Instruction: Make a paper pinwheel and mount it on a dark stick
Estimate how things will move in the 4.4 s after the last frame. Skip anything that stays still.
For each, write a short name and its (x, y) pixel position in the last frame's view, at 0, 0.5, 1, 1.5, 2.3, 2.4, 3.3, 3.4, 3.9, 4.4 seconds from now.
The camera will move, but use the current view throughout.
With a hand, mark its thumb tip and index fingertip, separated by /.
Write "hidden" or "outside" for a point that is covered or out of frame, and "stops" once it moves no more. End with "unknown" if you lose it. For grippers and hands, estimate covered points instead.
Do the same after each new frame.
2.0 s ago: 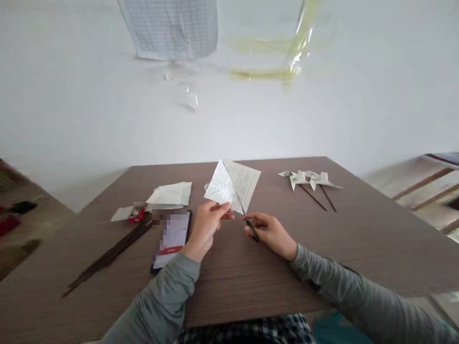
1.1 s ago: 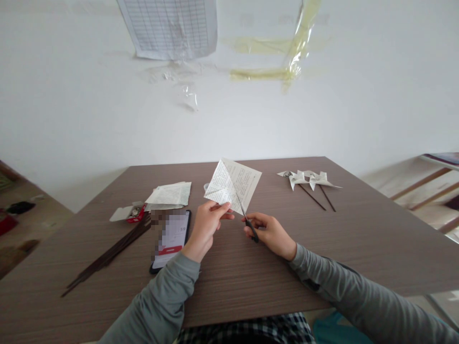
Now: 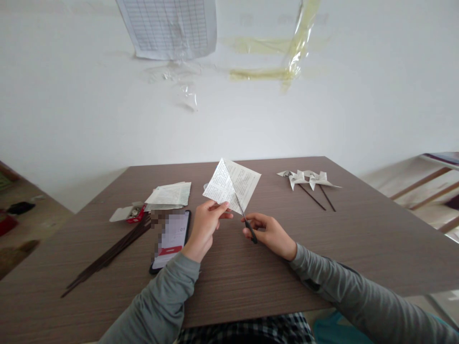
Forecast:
printed paper square: (232, 186) (230, 186) (234, 192) (232, 201) (230, 213) stops
black-handled scissors: (246, 221) (246, 225) (259, 211) (264, 211) (266, 202) (266, 203) (264, 205) (264, 205) (263, 204) (256, 198)
right hand: (235, 231)/(239, 224) (237, 233)/(240, 229) (252, 219)/(250, 214) (258, 211)/(258, 206) (270, 206)/(265, 203) (269, 207)/(265, 205) (269, 206)/(263, 206) (273, 205)/(265, 205) (276, 209)/(271, 214) (265, 204)/(262, 209)

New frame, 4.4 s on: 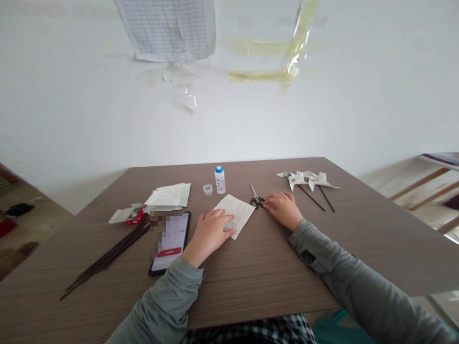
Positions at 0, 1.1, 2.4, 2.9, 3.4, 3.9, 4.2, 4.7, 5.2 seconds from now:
black-handled scissors: (256, 198) (257, 189) (232, 219) (217, 214) (204, 203) (200, 198) (201, 198) (197, 198) (197, 198)
left hand: (230, 229)/(234, 219) (224, 225)/(229, 214) (226, 230)/(230, 233) (211, 222)/(213, 227) (197, 210)/(196, 214) (197, 207)/(192, 208) (195, 205)/(192, 208) (214, 216)/(219, 211) (231, 230)/(235, 221)
right hand: (265, 204)/(262, 209) (268, 193)/(262, 197) (242, 222)/(237, 224) (244, 223)/(241, 226) stops

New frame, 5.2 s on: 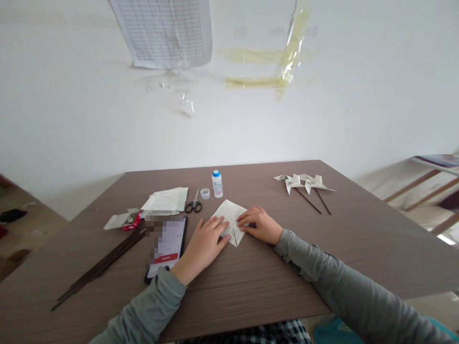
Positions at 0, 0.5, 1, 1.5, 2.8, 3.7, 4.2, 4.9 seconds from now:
printed paper square: (230, 222) (228, 224) (219, 225) (219, 225) (226, 225) (228, 224) (232, 223) (235, 225)
glue bottle with blue top: (217, 184) (217, 184) (217, 184) (215, 185) (249, 198) (258, 193) (259, 195) (243, 207)
left hand: (226, 235)/(230, 225) (221, 238)/(227, 227) (212, 241)/(223, 232) (209, 241)/(220, 232) (224, 243)/(229, 232) (228, 246)/(232, 231) (222, 244)/(232, 230) (231, 246)/(238, 231)
right hand: (239, 227)/(237, 230) (239, 219)/(234, 215) (223, 193)/(220, 180) (210, 192)/(211, 183) (251, 204)/(251, 197) (261, 201)/(246, 193) (249, 201)/(248, 195) (234, 212)/(243, 213)

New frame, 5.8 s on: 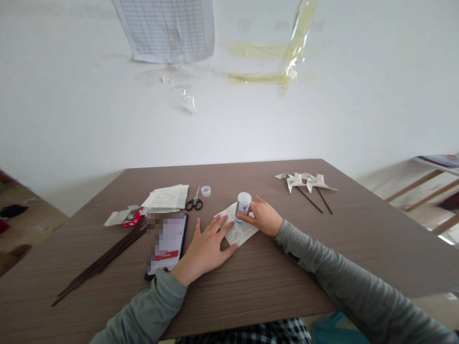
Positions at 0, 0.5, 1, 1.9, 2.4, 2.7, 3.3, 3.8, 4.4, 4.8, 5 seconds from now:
glue bottle with blue top: (243, 208) (243, 207) (243, 207) (243, 208) (247, 204) (257, 199) (258, 192) (257, 192) (256, 193) (246, 189) (239, 186)
right hand: (236, 216)/(241, 214) (236, 216)/(240, 214) (236, 216)/(240, 214) (236, 217)/(240, 215) (239, 213)/(242, 213) (246, 205)/(243, 193) (258, 198)/(251, 186) (258, 199)/(257, 199) (254, 202)/(261, 189) (246, 198)/(247, 189) (239, 195)/(241, 187)

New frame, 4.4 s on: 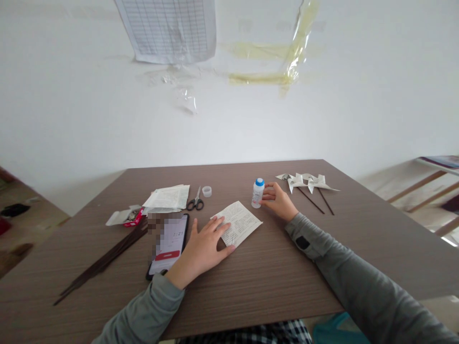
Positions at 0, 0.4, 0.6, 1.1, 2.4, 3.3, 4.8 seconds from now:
glue bottle with blue top: (257, 193) (248, 189) (241, 186) (223, 183) (215, 183) stops
left hand: (232, 245)/(232, 225) (231, 245)/(231, 226) (228, 244)/(228, 224) (222, 244)/(223, 224) (228, 243)/(227, 226) (230, 241)/(233, 228) (229, 240)/(233, 228)
right hand: (255, 203)/(262, 189) (247, 198)/(248, 189) (241, 195)/(242, 187) (225, 191)/(222, 183) (248, 212)/(241, 206) (242, 243)/(242, 232) (244, 240)/(242, 233)

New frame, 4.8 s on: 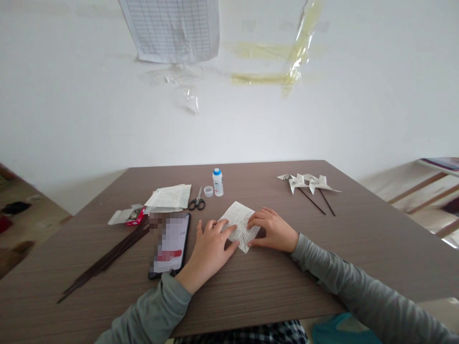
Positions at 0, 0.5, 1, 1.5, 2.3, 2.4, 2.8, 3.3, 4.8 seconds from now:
right hand: (247, 241)/(245, 233) (246, 241)/(247, 231) (246, 233)/(249, 240) (247, 228)/(249, 237) stops

